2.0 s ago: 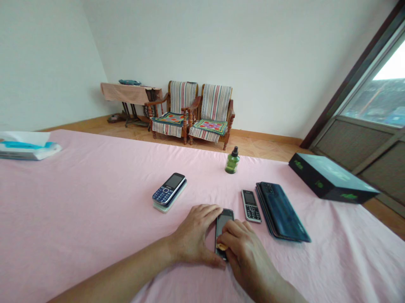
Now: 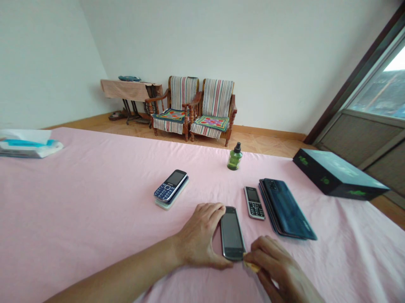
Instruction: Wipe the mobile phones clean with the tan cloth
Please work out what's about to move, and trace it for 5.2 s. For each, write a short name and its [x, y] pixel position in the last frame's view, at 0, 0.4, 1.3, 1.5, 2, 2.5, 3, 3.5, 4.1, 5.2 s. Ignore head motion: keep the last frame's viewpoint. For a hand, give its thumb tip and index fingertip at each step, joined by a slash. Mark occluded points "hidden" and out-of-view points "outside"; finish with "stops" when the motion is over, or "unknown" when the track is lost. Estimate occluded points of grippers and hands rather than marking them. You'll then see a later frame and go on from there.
black touchscreen phone: [232, 232] [231, 232] [231, 232] [227, 224] [232, 232] stops
tan cloth: [251, 265] [245, 253] [241, 258] [225, 253] [256, 258] [245, 261] [239, 231] [239, 214] [247, 258] [226, 204]
left hand: [234, 273]/[231, 211] [237, 275]/[234, 214] [235, 277]/[236, 216] [234, 273]/[235, 216] [236, 277]/[235, 217] [233, 274]/[232, 214] [233, 272]/[233, 216] [233, 271]/[234, 215] [233, 275]/[232, 214] [230, 269]/[224, 196]
right hand: [256, 263]/[244, 272] [249, 254]/[239, 262] [247, 259]/[238, 266] [232, 251]/[227, 262] [256, 258]/[249, 271] [249, 257]/[240, 271] [244, 229]/[240, 240] [244, 212]/[239, 222] [248, 255]/[244, 270] [230, 205]/[225, 209]

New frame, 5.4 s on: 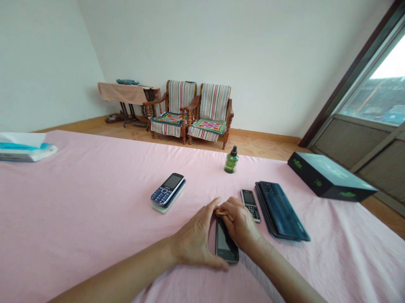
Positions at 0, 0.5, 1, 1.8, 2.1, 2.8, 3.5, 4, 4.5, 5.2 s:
black touchscreen phone: [225, 238] [225, 233] [218, 229] [219, 222] [219, 217] [218, 218] [217, 219] [210, 225] [212, 224] [220, 216]
tan cloth: [222, 213] [245, 248] [235, 229] [230, 212] [220, 231] [235, 209] [229, 214] [219, 222] [221, 221] [245, 213]
left hand: [226, 272]/[220, 199] [229, 276]/[226, 214] [225, 253]/[227, 223] [215, 237]/[215, 237] [217, 237]/[216, 235] [210, 231]/[212, 232] [212, 230]/[213, 231] [212, 229]/[213, 231] [212, 229]/[214, 231] [211, 227]/[210, 227]
right hand: [225, 214]/[218, 216] [237, 251]/[236, 256] [229, 231]/[229, 232] [232, 214]/[224, 212] [224, 233]/[213, 231] [240, 212]/[231, 210] [235, 217]/[224, 215] [225, 225]/[215, 226] [227, 223]/[215, 218] [244, 210]/[237, 209]

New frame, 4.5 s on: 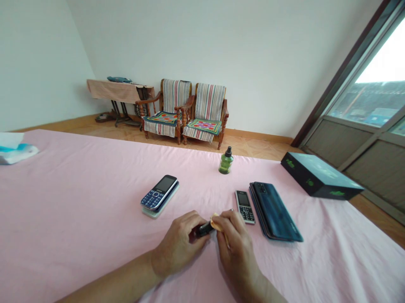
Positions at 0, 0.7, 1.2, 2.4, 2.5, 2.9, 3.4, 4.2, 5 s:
black touchscreen phone: [206, 228] [214, 219] [212, 217] [218, 215] [218, 214] [212, 221] [214, 219] [214, 209] [210, 220]
tan cloth: [215, 225] [239, 216] [234, 216] [199, 232] [200, 228] [232, 215] [239, 212] [238, 228] [233, 230]
left hand: [206, 234]/[207, 235] [205, 231]/[204, 231] [205, 229]/[204, 228] [209, 234]/[207, 233] [209, 232]/[205, 234] [206, 234]/[205, 233] [207, 231]/[203, 233] [208, 221]/[205, 218] [207, 231]/[210, 217]
right hand: [222, 227]/[209, 222] [239, 213]/[232, 212] [234, 217]/[226, 214] [208, 235]/[197, 238] [206, 235]/[195, 234] [232, 215]/[224, 211] [233, 206]/[232, 208] [231, 210]/[229, 209] [231, 223]/[229, 207]

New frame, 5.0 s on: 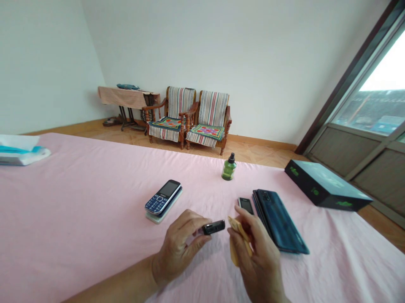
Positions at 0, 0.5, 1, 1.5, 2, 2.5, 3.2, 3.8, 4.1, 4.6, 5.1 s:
black touchscreen phone: [214, 226] [217, 225] [212, 227] [213, 229] [213, 230] [212, 228] [205, 223] [216, 222] [219, 222] [215, 224] [213, 229]
tan cloth: [237, 237] [209, 233] [216, 233] [219, 230] [222, 229] [225, 227] [223, 222] [210, 229] [205, 231] [227, 222] [223, 232]
left hand: [210, 237]/[214, 223] [210, 238]/[215, 226] [210, 238]/[216, 226] [211, 238]/[216, 226] [212, 239]/[218, 226] [211, 237]/[215, 226] [202, 226]/[205, 220] [211, 233]/[213, 230] [213, 234]/[215, 231] [211, 232]/[211, 232] [210, 237]/[210, 232]
right hand: [234, 230]/[232, 214] [218, 247]/[207, 235] [223, 245]/[212, 234] [228, 241]/[217, 231] [228, 244]/[219, 229] [231, 233]/[223, 225] [227, 226]/[219, 224] [216, 235]/[206, 231] [211, 243]/[201, 231] [230, 229]/[222, 224] [228, 239]/[219, 235]

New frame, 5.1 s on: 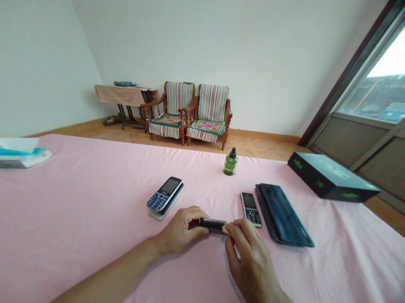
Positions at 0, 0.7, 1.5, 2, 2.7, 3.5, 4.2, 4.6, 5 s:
black touchscreen phone: [215, 225] [234, 230] [220, 225] [215, 222] [220, 221] [218, 225] [216, 223] [221, 225] [220, 221]
tan cloth: [225, 228] [200, 225] [238, 224] [222, 225] [206, 227] [230, 226] [224, 226] [237, 227] [215, 227]
right hand: [231, 234]/[222, 231] [207, 234]/[196, 233] [242, 231]/[234, 226] [229, 234]/[218, 227] [212, 242]/[202, 229] [235, 234]/[226, 227] [230, 236]/[220, 229] [242, 233]/[232, 228] [221, 237]/[211, 235]

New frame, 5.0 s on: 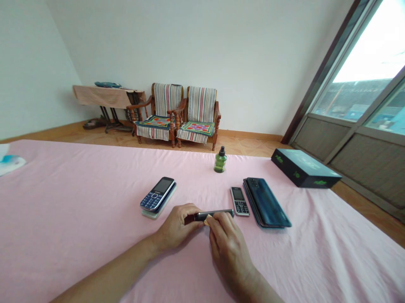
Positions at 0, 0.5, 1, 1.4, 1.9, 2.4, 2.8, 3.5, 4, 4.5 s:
black touchscreen phone: [213, 214] [215, 218] [229, 217] [214, 218] [213, 211] [213, 208] [211, 217] stops
tan cloth: [208, 220] [237, 210] [199, 221] [233, 210] [237, 223] [236, 225] [222, 217] [215, 218] [210, 221] [212, 220]
left hand: [209, 224]/[206, 225] [207, 224]/[206, 224] [209, 225]/[205, 230] [208, 225]/[207, 225] [204, 217]/[202, 220] [207, 217]/[207, 214] [204, 224]/[209, 207] [206, 222]/[209, 213] [206, 222]/[209, 213] [207, 223]/[212, 215]
right hand: [213, 227]/[204, 227] [238, 214]/[232, 211] [206, 230]/[195, 223] [236, 213]/[229, 207] [233, 211]/[227, 208] [232, 209]/[227, 204] [223, 222]/[215, 211] [221, 230]/[211, 221] [217, 234]/[207, 224] [219, 236]/[210, 222]

